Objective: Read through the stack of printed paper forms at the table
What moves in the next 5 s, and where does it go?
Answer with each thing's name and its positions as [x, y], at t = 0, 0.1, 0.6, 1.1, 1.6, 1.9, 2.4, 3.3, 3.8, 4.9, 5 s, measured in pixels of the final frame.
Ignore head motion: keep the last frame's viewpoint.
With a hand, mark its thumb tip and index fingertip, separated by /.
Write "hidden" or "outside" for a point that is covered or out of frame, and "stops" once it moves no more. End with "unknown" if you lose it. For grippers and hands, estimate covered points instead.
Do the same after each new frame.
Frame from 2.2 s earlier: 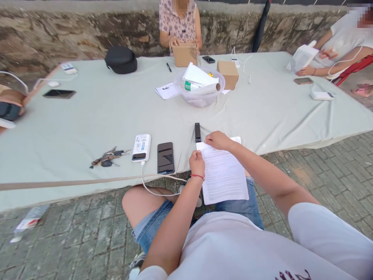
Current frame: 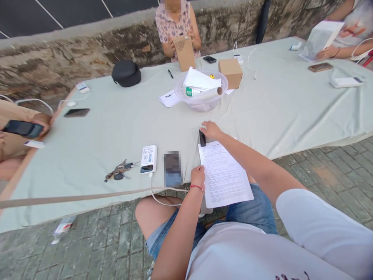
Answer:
black stapler: [202, 138] [202, 139] [204, 151] [205, 154] [207, 150] [208, 146] [211, 140] stops
right hand: [201, 129]/[202, 127] [196, 129]/[198, 125] [194, 143]/[191, 141] [197, 143]/[192, 142] [198, 143]/[193, 143] [198, 144]/[193, 142] [213, 118]/[211, 122] [238, 187]/[234, 182] [249, 182]/[246, 181] [246, 182]/[245, 179] [249, 180]/[248, 177]

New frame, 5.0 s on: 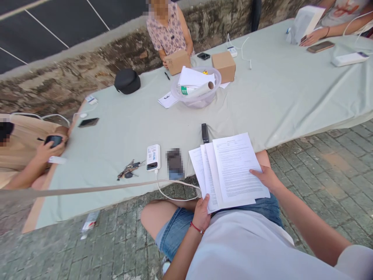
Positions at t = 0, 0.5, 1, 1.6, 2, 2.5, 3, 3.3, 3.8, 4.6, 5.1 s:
stack of printed paper forms: [231, 171] [235, 170] [233, 170] [235, 170] [232, 172] [231, 173] [228, 173] [230, 155] [212, 140] [214, 144] [216, 141]
left hand: [210, 193]/[213, 191] [208, 193]/[212, 189] [213, 196]/[211, 190] [209, 192]/[212, 190] [209, 193]/[213, 189] [219, 201]/[218, 190] [228, 199]/[226, 190] [219, 169]/[213, 161] [203, 147]/[197, 136] [207, 148]/[202, 142] [212, 151]/[205, 141]

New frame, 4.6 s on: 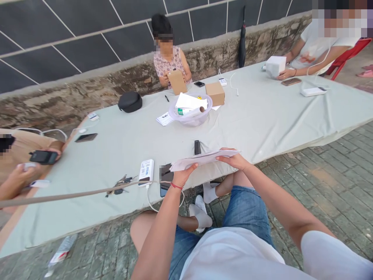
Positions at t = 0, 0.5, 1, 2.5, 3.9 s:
stack of printed paper forms: [204, 159] [206, 156] [219, 178] [221, 180] [223, 180]
left hand: [197, 162]/[194, 158] [201, 166]/[196, 157] [203, 176]/[205, 176] [199, 170]/[199, 175] [198, 163]/[201, 167]
right hand: [217, 159]/[215, 155] [216, 161]/[214, 155] [234, 172]/[229, 174] [235, 169]/[233, 176] [236, 170]/[235, 176]

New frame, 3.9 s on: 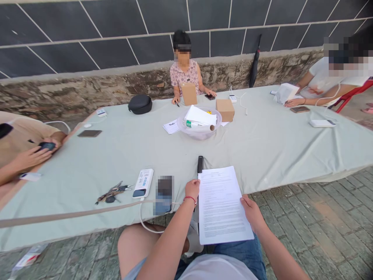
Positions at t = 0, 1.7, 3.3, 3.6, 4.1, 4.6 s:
stack of printed paper forms: [223, 205] [221, 213] [216, 209] [223, 210] [216, 209] [230, 200]
left hand: [199, 180]/[201, 185] [200, 184]/[202, 187] [193, 190]/[194, 193] [204, 216]/[205, 221] [198, 219]/[194, 218] [199, 219]/[190, 212]
right hand: [239, 197]/[237, 203] [196, 164]/[194, 162] [231, 205]/[229, 206] [237, 209]/[233, 208] [228, 209]/[228, 205] [250, 201]/[248, 199]

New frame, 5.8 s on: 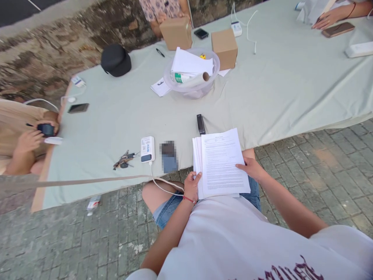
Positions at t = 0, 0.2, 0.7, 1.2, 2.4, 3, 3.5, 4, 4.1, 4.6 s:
stack of printed paper forms: [221, 163] [226, 161] [224, 161] [227, 159] [224, 161] [218, 157] [195, 158] [170, 151] [177, 150] [226, 154]
left hand: [202, 172]/[197, 177] [201, 171]/[199, 176] [205, 173]/[204, 177] [203, 173]/[194, 167] [202, 173]/[195, 170] [189, 173]/[187, 171] [179, 175]/[176, 172] unknown
right hand: [234, 165]/[233, 160] [241, 161]/[239, 158] [238, 162]/[236, 159] [245, 159]/[244, 156] [241, 161]/[239, 156] [253, 157]/[251, 153] [246, 155]/[244, 153] [258, 149]/[254, 151] [257, 149]/[253, 150] [262, 152]/[261, 153]

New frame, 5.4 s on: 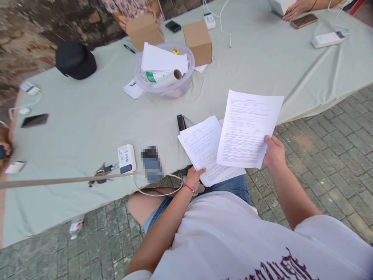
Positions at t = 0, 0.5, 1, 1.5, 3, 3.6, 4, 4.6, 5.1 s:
stack of printed paper forms: [213, 148] [215, 157] [216, 160] [215, 158] [195, 137] [202, 138] [210, 153] [211, 155] [221, 168]
left hand: [208, 168]/[204, 162] [204, 172]/[203, 167] [205, 166]/[204, 162] [205, 162]/[204, 159] [188, 145]/[183, 135] [190, 144]/[192, 142] [192, 151]/[193, 154] unknown
right hand: [265, 135]/[262, 134] [231, 152]/[229, 152] [233, 155]/[233, 151] [226, 156]/[226, 150] [209, 138]/[206, 130] [218, 137]/[214, 136] [226, 146]/[225, 152] [229, 146]/[226, 145] [200, 147]/[195, 146]

